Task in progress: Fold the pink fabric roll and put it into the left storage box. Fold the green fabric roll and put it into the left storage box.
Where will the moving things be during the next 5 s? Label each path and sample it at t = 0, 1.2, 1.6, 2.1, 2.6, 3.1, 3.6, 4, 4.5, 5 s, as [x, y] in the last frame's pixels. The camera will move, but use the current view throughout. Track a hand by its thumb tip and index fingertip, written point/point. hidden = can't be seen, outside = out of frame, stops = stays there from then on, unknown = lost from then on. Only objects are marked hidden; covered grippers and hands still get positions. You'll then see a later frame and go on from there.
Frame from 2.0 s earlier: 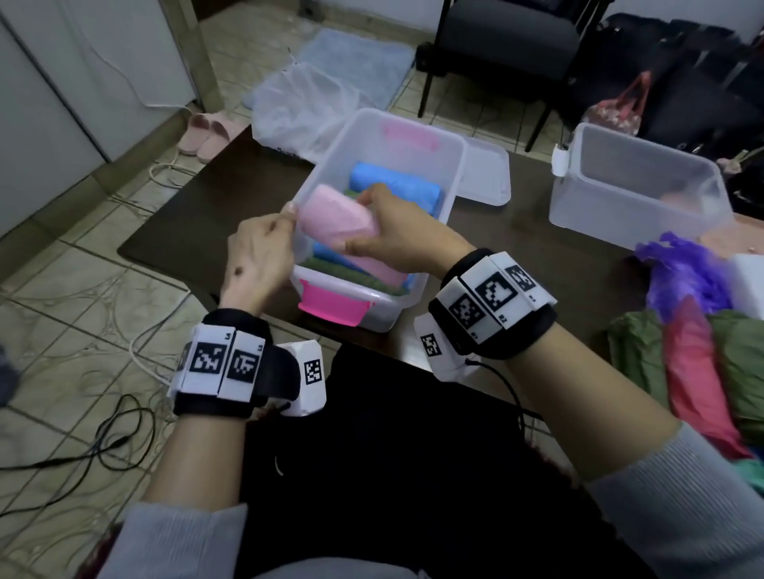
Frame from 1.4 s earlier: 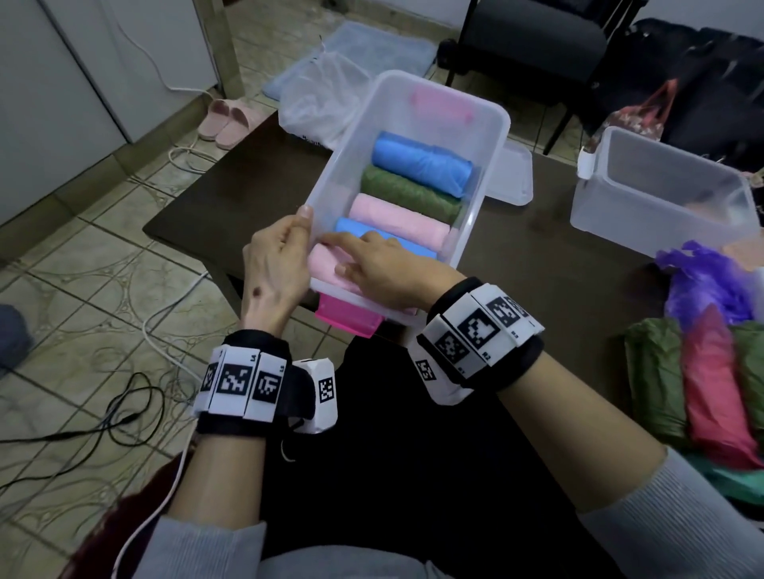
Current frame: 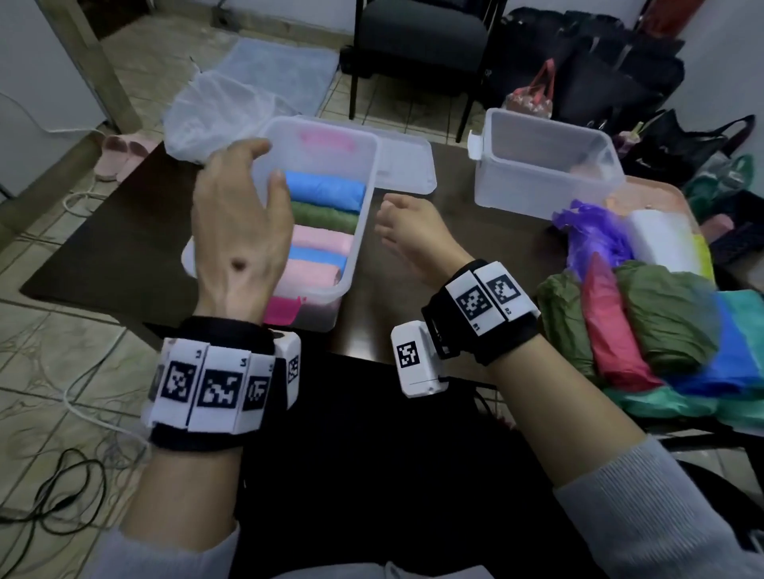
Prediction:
green fabric roll: [663, 314] [652, 295] [646, 263] [494, 284] [466, 285] [468, 274] [454, 251] [455, 264] [476, 274] [455, 276]
left hand: [275, 163]/[264, 133] [467, 321]/[459, 287] [467, 321]/[460, 287] [451, 314]/[449, 281] [463, 291]/[442, 269] [465, 317]/[451, 269] [422, 205]/[416, 233] [460, 249]/[432, 253] [472, 192]/[475, 186] [466, 288]/[453, 250]
right hand: [381, 204]/[380, 200] [638, 282]/[669, 284] [625, 266]/[673, 253] [471, 280]/[487, 268] [496, 237]/[481, 269] [483, 293]/[472, 295] [488, 293]/[461, 284] [463, 334]/[447, 302] [455, 359]/[447, 323] [452, 346]/[435, 314]

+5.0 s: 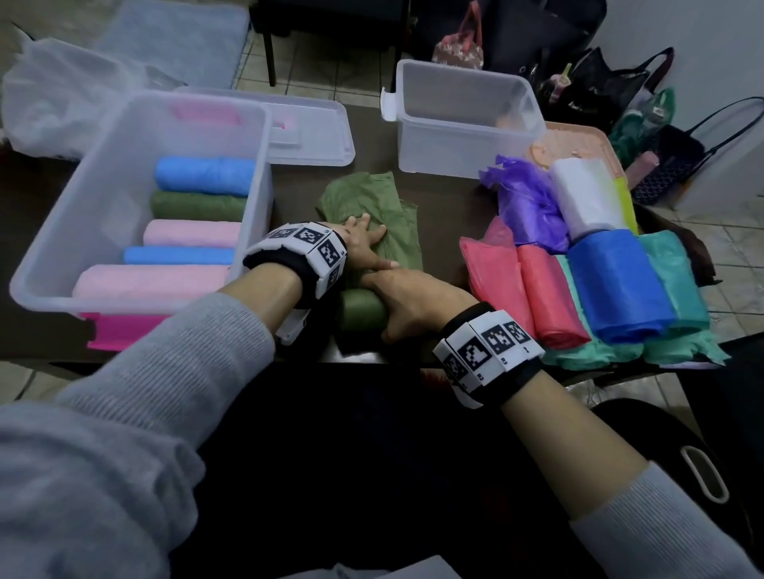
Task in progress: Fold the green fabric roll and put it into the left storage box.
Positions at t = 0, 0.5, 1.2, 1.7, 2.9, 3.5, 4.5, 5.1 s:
green fabric roll: [372, 257] [373, 263] [375, 266] [373, 249] [379, 245] [392, 251] stops
left hand: [394, 265]/[379, 224] [391, 278]/[382, 222] [384, 250]/[378, 253] [372, 295]/[373, 272] [373, 302]/[379, 264] [380, 301]/[374, 282] [363, 294]/[380, 261] [370, 288]/[380, 248]
right hand: [381, 332]/[361, 299] [368, 358]/[352, 312] [361, 320]/[378, 303] [368, 289]/[383, 268] [385, 295]/[390, 260] [395, 305]/[393, 275] [380, 306]/[386, 264] [386, 274]/[383, 259]

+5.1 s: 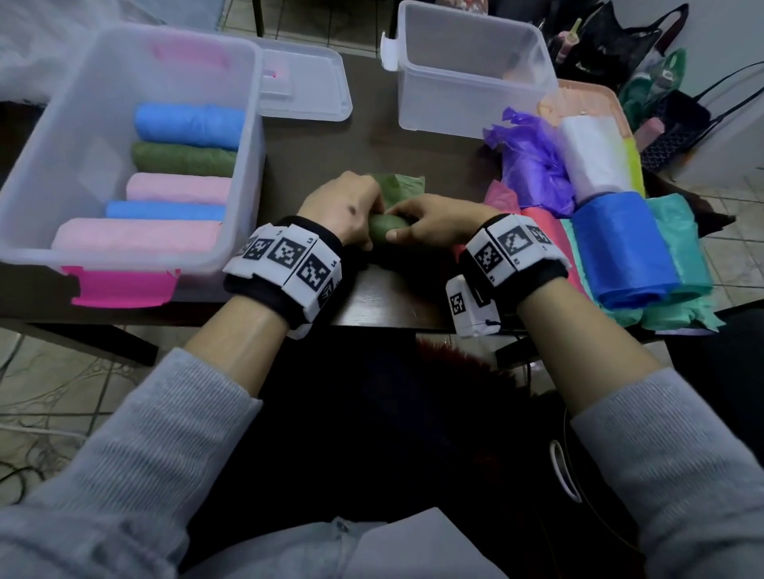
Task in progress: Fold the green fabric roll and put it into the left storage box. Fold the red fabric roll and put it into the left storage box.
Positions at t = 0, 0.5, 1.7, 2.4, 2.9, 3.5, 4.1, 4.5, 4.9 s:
clear storage box with pink latches: [141, 162] [141, 162] [141, 162] [141, 162] [128, 170] [127, 169] [134, 168] stops
green fabric roll: [389, 215] [386, 214] [371, 233] [86, 41] [141, 165] [173, 202] [148, 204] stops
red fabric roll: [537, 233] [537, 233] [537, 233] [537, 233] [537, 233] [537, 233] [537, 233] [537, 233] [504, 247]
left hand: [369, 251]/[380, 209] [374, 228]/[370, 196] [375, 219]/[373, 205] outside [9, 165]/[38, 221] outside/[29, 220] outside/[9, 152] [365, 202]/[379, 162] [377, 244]/[359, 211]
right hand: [386, 236]/[383, 221] [379, 243]/[386, 202] [352, 256]/[382, 225] [71, 88]/[135, 68] [131, 196]/[167, 158] [108, 182]/[147, 178] [84, 169]/[76, 124] [369, 147]/[365, 115] [500, 251]/[548, 213]

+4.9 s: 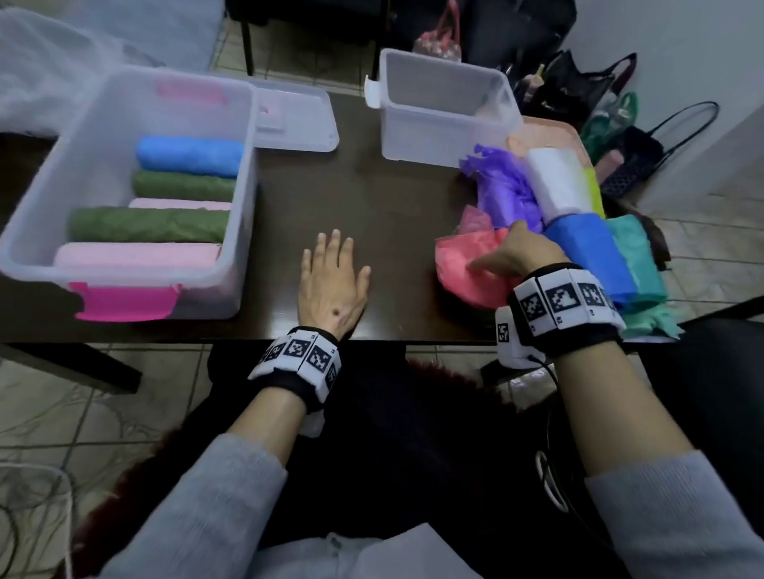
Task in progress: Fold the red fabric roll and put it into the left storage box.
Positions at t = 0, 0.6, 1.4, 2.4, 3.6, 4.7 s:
red fabric roll: [480, 263] [487, 255] [465, 216] [400, 245] [380, 196] [352, 231]
left hand: [364, 262]/[347, 232] [364, 262]/[348, 233] [363, 263]/[348, 234] [367, 227]/[363, 222] [382, 147]/[354, 134] [371, 247]/[374, 210]
right hand: [478, 268]/[519, 233] [494, 250]/[505, 245] [484, 204]/[483, 205] [402, 240]/[435, 218] [376, 302]/[360, 257] [357, 309]/[338, 280]

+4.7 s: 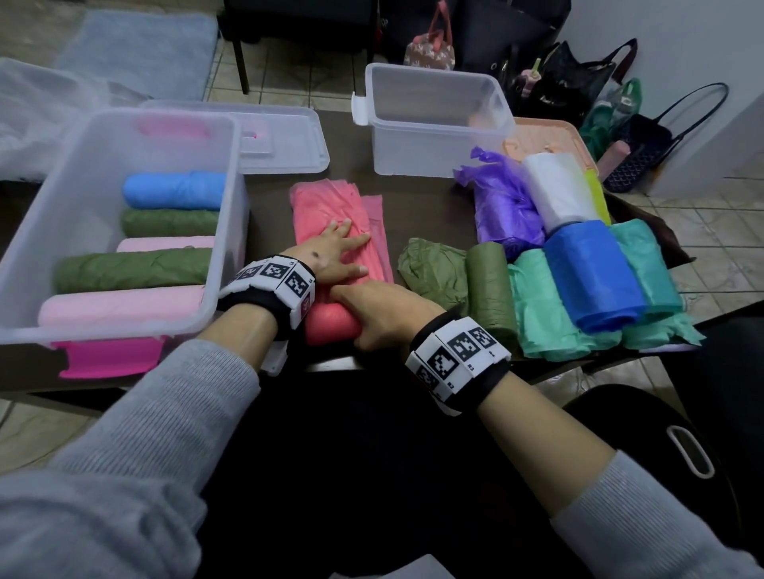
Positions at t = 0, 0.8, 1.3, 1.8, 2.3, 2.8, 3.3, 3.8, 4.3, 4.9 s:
red fabric roll: [339, 263] [345, 267] [342, 263] [346, 251] [351, 253] [354, 243] [355, 268] [361, 277] [353, 270] [352, 283]
left hand: [366, 269]/[368, 230] [341, 276]/[331, 281] [342, 290]/[339, 289] [353, 267]/[345, 267] [346, 257]/[339, 268] [348, 288]/[346, 258] [330, 317]/[341, 280] [334, 304]/[344, 275] [330, 303]/[340, 279] [337, 299]/[342, 276]
right hand: [354, 337]/[333, 308] [345, 347]/[345, 304] [343, 342]/[355, 293] [351, 294]/[356, 284] [349, 280]/[358, 264] [366, 285]/[359, 263] [366, 311]/[354, 292] [361, 296]/[358, 278] [365, 310]/[358, 276] [355, 331]/[355, 281]

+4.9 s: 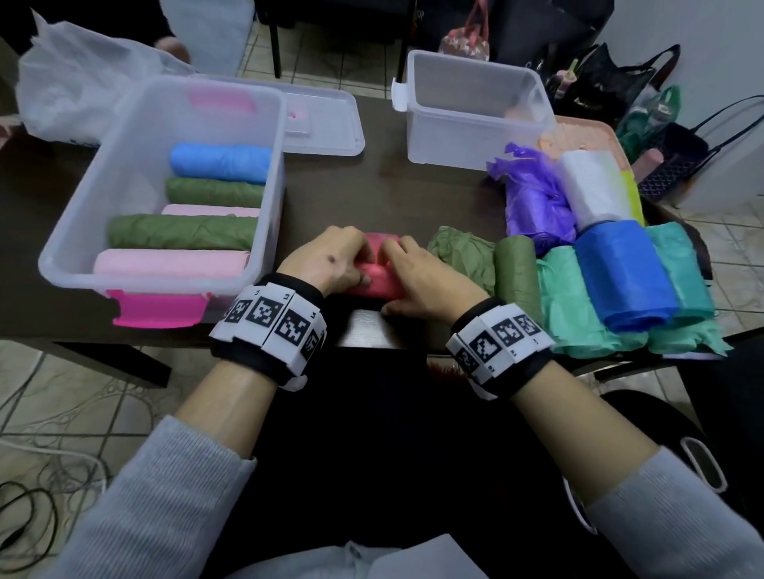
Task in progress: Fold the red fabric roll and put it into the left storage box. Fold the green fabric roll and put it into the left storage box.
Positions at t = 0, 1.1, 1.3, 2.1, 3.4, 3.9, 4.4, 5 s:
red fabric roll: [377, 267] [389, 253] [355, 179] [213, 196] [201, 202] stops
green fabric roll: [495, 269] [495, 269] [495, 269] [495, 269] [495, 269] [495, 269] [474, 270] [401, 257]
left hand: [367, 278]/[373, 257] [383, 222]/[381, 201] [312, 132]/[310, 113] [60, 193]/[94, 243] [60, 189]/[61, 184] [398, 229]/[389, 209] [383, 292]/[356, 253] [372, 238]/[363, 244]
right hand: [382, 312]/[385, 264] [370, 252]/[386, 254] [333, 162]/[345, 183] [167, 188]/[202, 181] [135, 173]/[139, 131] [454, 209]/[470, 180] [504, 259]/[518, 237] [428, 250]/[407, 224]

